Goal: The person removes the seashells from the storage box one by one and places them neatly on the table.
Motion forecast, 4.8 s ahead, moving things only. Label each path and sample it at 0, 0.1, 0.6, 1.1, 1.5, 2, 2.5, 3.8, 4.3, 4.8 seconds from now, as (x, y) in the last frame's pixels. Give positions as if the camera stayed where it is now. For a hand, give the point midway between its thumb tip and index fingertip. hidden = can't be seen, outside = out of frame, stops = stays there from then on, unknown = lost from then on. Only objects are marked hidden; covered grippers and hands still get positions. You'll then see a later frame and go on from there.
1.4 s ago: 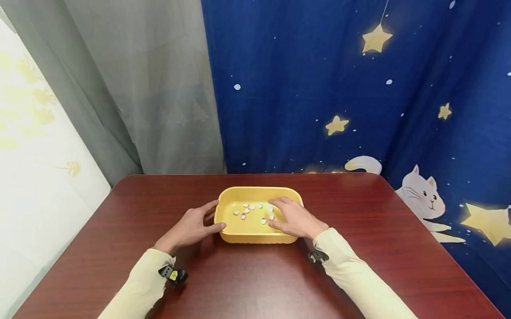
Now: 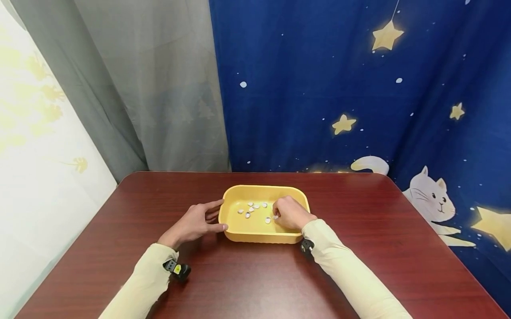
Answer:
white seashell: (276, 217) (276, 217) (276, 216) (272, 218) (266, 224) (250, 243) (241, 256) (237, 261) stops
right hand: (273, 220) (273, 220) (273, 218) (269, 221) (262, 227) (246, 246) (238, 259) (231, 263) (232, 259) (240, 236)

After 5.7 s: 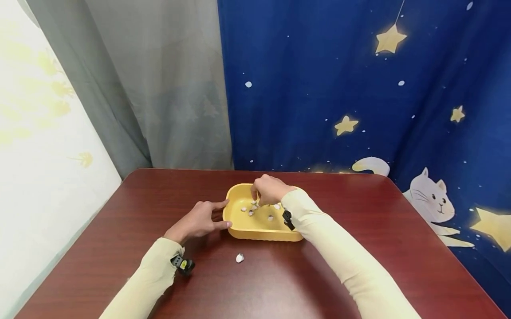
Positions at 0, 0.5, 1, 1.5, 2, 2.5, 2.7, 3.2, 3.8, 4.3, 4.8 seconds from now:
white seashell: hidden hidden hidden hidden (263, 222) (263, 222) (263, 223) (262, 220) (260, 217) (260, 247) (253, 262)
right hand: (252, 204) (255, 204) (257, 205) (256, 203) (258, 212) (261, 223) (261, 222) (259, 216) (255, 221) (254, 252) (248, 265)

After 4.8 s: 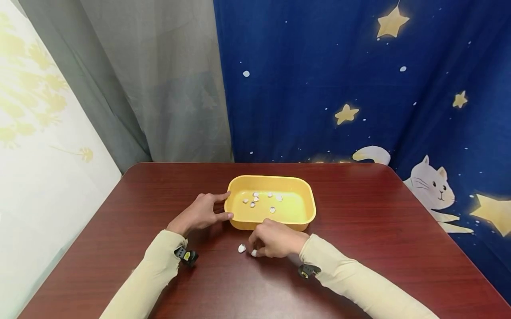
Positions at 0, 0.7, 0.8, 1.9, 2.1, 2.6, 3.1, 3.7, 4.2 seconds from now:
right hand: (250, 256) (247, 255) (246, 253) (246, 249) (248, 243) (253, 216) (256, 198) (254, 195) (251, 198)

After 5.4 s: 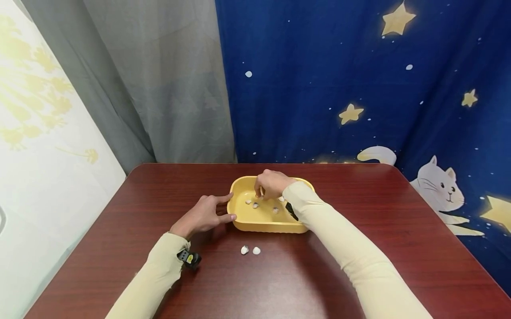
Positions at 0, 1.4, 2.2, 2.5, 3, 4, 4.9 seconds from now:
cream-white seashell: (260, 198) (268, 215) (270, 246) (269, 251) stops
right hand: (257, 198) (263, 219) (267, 251) (264, 254) (264, 253) (262, 245) (264, 200)

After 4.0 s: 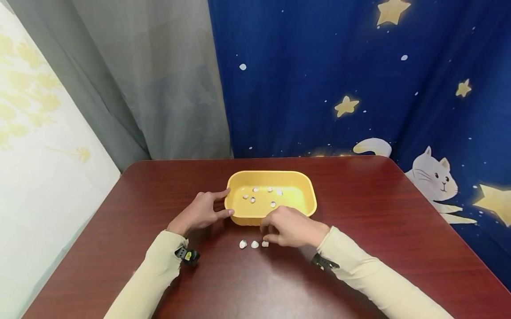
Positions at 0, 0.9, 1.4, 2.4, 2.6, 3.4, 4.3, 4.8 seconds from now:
right hand: (259, 239) (261, 195) (256, 190) (249, 191) (250, 192) (257, 193) (265, 197) (268, 210)

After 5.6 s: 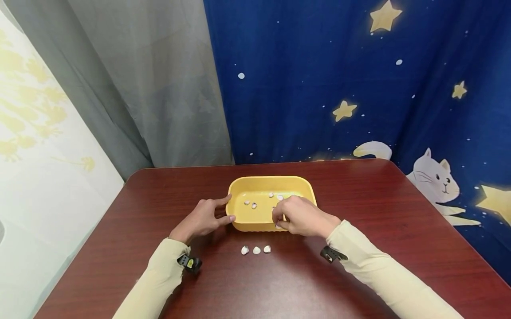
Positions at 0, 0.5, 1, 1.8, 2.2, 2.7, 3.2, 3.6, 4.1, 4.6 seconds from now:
small grayish-white seashell: (279, 226) (279, 234) (279, 245) stops
right hand: (273, 226) (273, 235) (274, 244) (273, 246) (274, 244) (273, 239) (273, 229) (272, 220) (272, 214) (272, 210)

